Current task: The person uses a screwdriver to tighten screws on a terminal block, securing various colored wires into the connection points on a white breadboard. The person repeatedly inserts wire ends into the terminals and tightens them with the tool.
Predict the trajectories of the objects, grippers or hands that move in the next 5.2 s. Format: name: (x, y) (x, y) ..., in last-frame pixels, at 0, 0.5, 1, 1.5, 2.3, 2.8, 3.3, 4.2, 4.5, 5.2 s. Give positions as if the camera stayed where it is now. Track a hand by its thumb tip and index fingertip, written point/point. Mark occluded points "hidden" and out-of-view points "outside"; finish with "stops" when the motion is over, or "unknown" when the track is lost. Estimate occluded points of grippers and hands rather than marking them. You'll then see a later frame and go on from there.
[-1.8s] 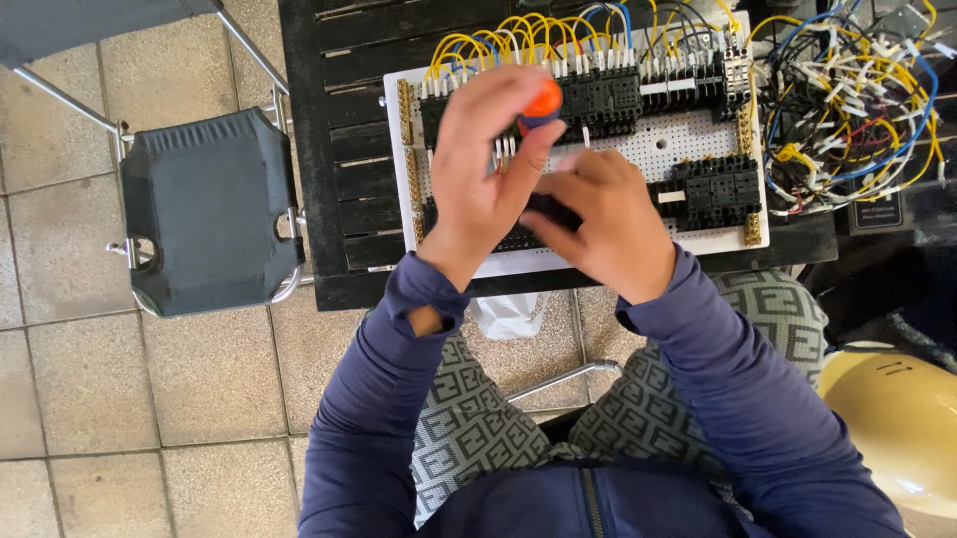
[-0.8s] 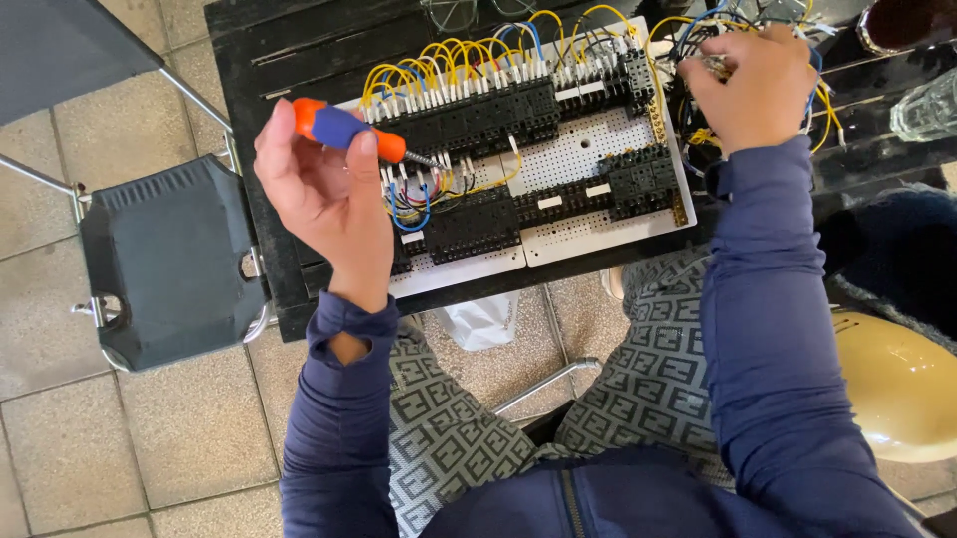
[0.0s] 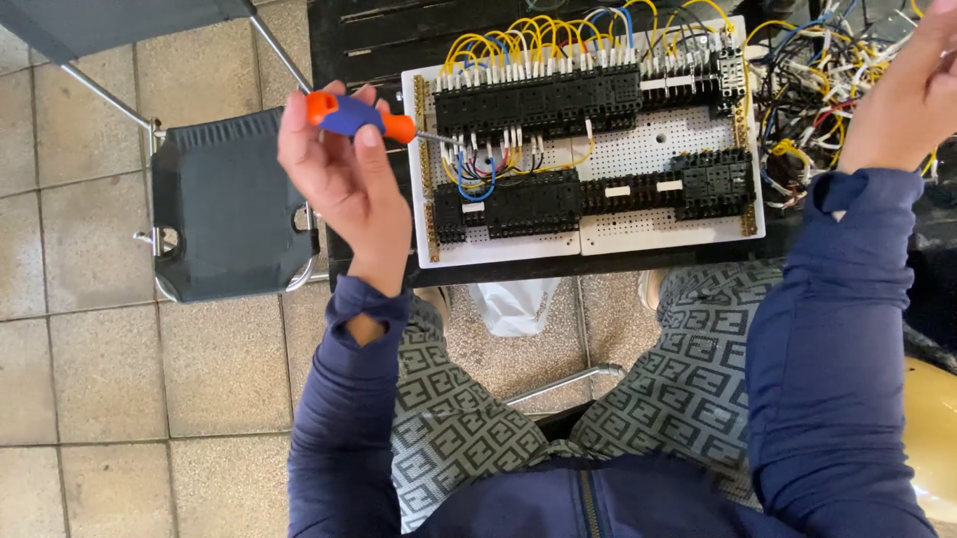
orange and blue screwdriver: (371, 121) (420, 99) (421, 100) (449, 116) (441, 115) (442, 111) stops
short white wire: hidden (630, 124) (517, 161) (508, 157) (514, 160) (515, 149) (504, 164) hidden hidden hidden
left hand: (364, 135)/(299, 101) (422, 118)/(379, 73) (424, 121)/(388, 75) (480, 117)/(445, 74) (464, 116)/(437, 72) (463, 113)/(437, 70) (463, 109)/(436, 65) stops
right hand: (930, 27)/outside (638, 124)/(629, 117) (532, 166)/(527, 158) (521, 159)/(526, 167) (525, 160)/(519, 164) (532, 155)/(534, 168) (515, 168)/(522, 185) (488, 177)/(507, 196) (493, 172)/(514, 191) (498, 175)/(514, 194)

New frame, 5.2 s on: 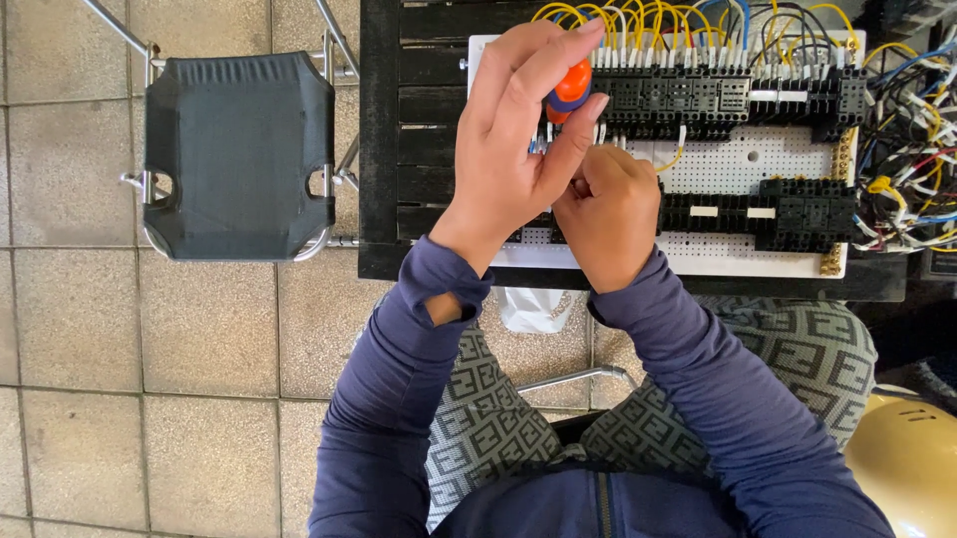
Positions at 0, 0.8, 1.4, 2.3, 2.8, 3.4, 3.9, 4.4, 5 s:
orange and blue screwdriver: (568, 93) (566, 93) (555, 95) (563, 96) (562, 94) (567, 93) (565, 95) (565, 87) (564, 61)
left hand: (594, 96)/(585, 35) (594, 94)/(586, 37) (582, 92)/(571, 34) (592, 93)/(581, 40) (591, 90)/(579, 40) (595, 89)/(584, 39) (595, 89)/(584, 39) (593, 86)/(575, 35) (584, 71)/(578, 1)

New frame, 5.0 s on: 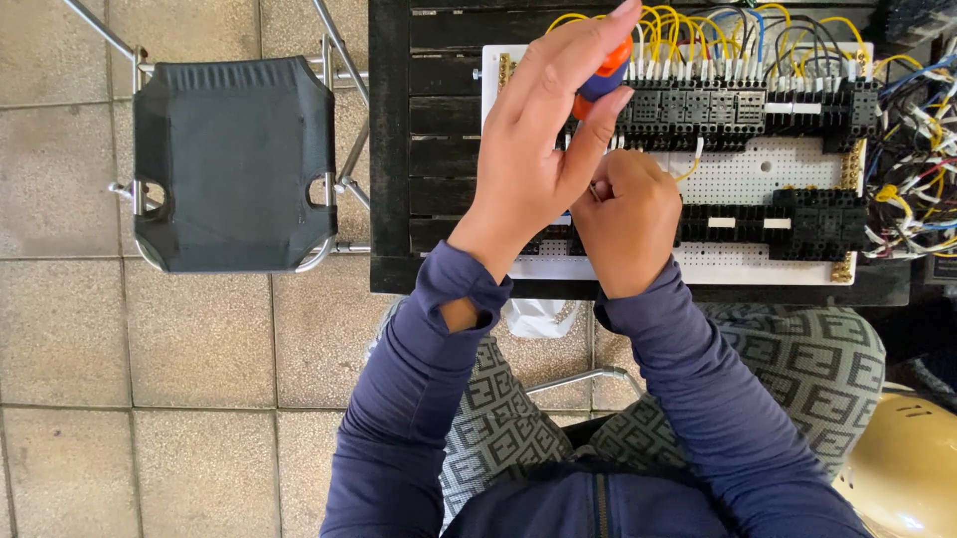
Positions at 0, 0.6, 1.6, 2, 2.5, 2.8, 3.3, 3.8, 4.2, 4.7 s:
orange and blue screwdriver: (603, 82) (605, 84) (600, 88) (597, 87) (609, 85) (608, 101) (609, 96) (606, 96) (604, 72) (620, 54)
left hand: (619, 90)/(624, 24) (625, 90)/(627, 30) (639, 80)/(627, 37) (638, 79)/(622, 36) (624, 88)/(636, 34) (644, 103)/(629, 65) (645, 95)/(632, 51) (643, 93)/(625, 52) (624, 88)/(612, 35) (624, 72)/(631, 28)
right hand: (604, 182)/(615, 204) (586, 161)/(610, 190) (588, 171)/(613, 198) (584, 170)/(614, 199) (587, 166)/(609, 195) (585, 168)/(608, 191) (593, 176)/(609, 196) (590, 168)/(608, 192) (583, 158)/(607, 188) (590, 172)/(610, 187)

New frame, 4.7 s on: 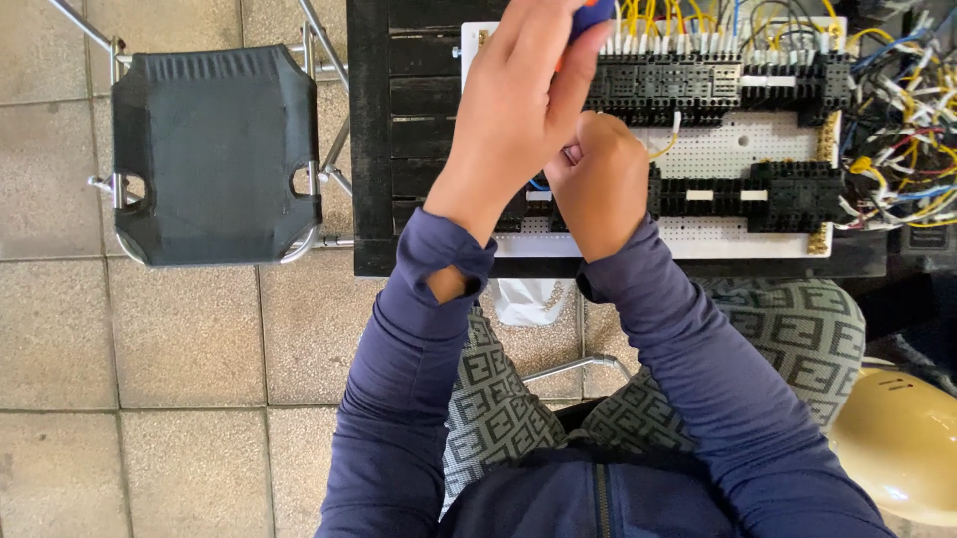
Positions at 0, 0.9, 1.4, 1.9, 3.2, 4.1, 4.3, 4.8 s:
orange and blue screwdriver: (589, 19) (581, 46) (580, 72) (573, 81) (600, 106) (622, 85) (650, 62) (706, 15)
short white wire: hidden (578, 156) (590, 197) (628, 160) (611, 181) (609, 179) stops
left hand: (594, 38)/outside (589, 64)/outside (596, 85)/(593, 27) (593, 95)/(563, 15) (628, 114)/(606, 57) (643, 93)/(633, 24) (671, 85)/outside (709, 46)/outside
right hand: (570, 150)/(589, 163) (556, 143)/(569, 135) (599, 224)/(620, 222) (690, 172)/(690, 165) (648, 138)/(647, 138) (650, 137)/(643, 142) (645, 130)/(644, 139) (642, 139)/(644, 150)

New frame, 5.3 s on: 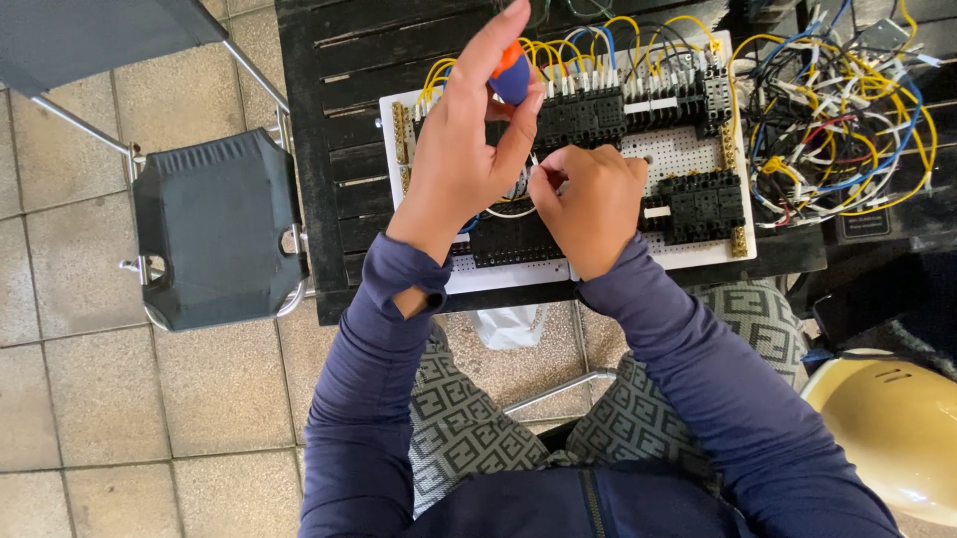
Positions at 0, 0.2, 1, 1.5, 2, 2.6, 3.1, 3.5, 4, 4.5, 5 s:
orange and blue screwdriver: (511, 79) (507, 91) (537, 111) (518, 122) (533, 128) (558, 105) (521, 65) (524, 90) (521, 92) (489, 86) (388, 93)
left hand: (533, 99)/(517, 19) (529, 107)/(516, 32) (548, 126)/(554, 74) (536, 103)/(518, 84) (554, 113)/(556, 46) (545, 132)/(572, 11) (529, 97)/(577, 17) (552, 97)/(560, 25) (538, 96)/(558, 23) (509, 87)/(514, 30) (402, 84)/(400, 60)
right hand: (541, 172)/(549, 180) (540, 173)/(549, 181) (548, 168)/(559, 184) (547, 168)/(558, 187) (542, 174)/(563, 188) (553, 173)/(554, 180) (540, 166)/(552, 181) (531, 156)/(541, 175) (461, 256)/(481, 216) (468, 245)/(494, 194) (470, 242)/(475, 189)

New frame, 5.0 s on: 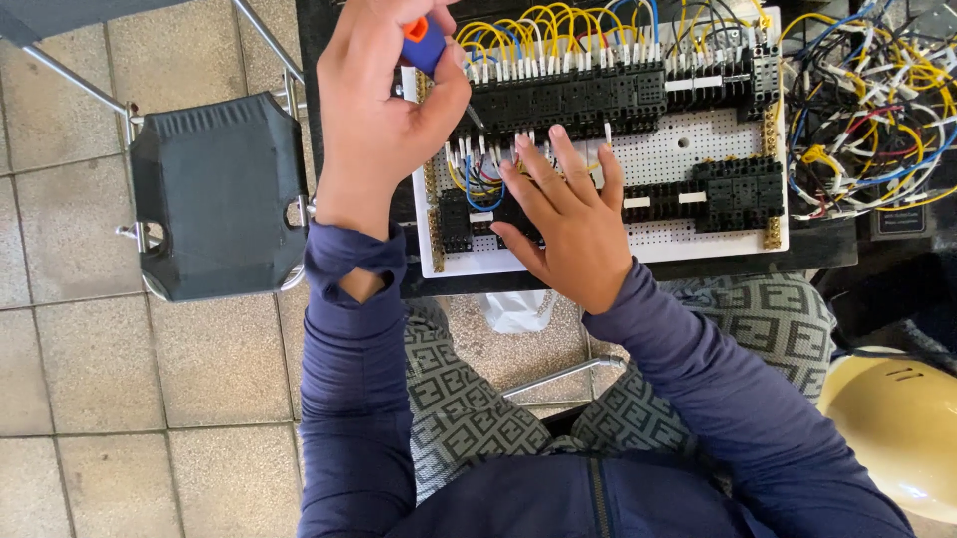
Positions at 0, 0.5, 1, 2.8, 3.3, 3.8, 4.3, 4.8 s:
orange and blue screwdriver: (429, 54) (467, 68) (465, 57) (323, 351) (343, 307) (376, 238) (435, 112) (435, 105)
short yellow wire: hidden hidden hidden outside outside (753, 79) (535, 162) (498, 158)
left hand: (442, 44)/(448, 15) (470, 72)/(520, 28) (471, 76)/outside (289, 341)/(242, 380) unknown
right hand: (493, 223)/(502, 167) (642, 100)/(654, 111) outside outside outside (732, 97)/(753, 79) (538, 166)/(547, 180) (508, 163)/(518, 191)

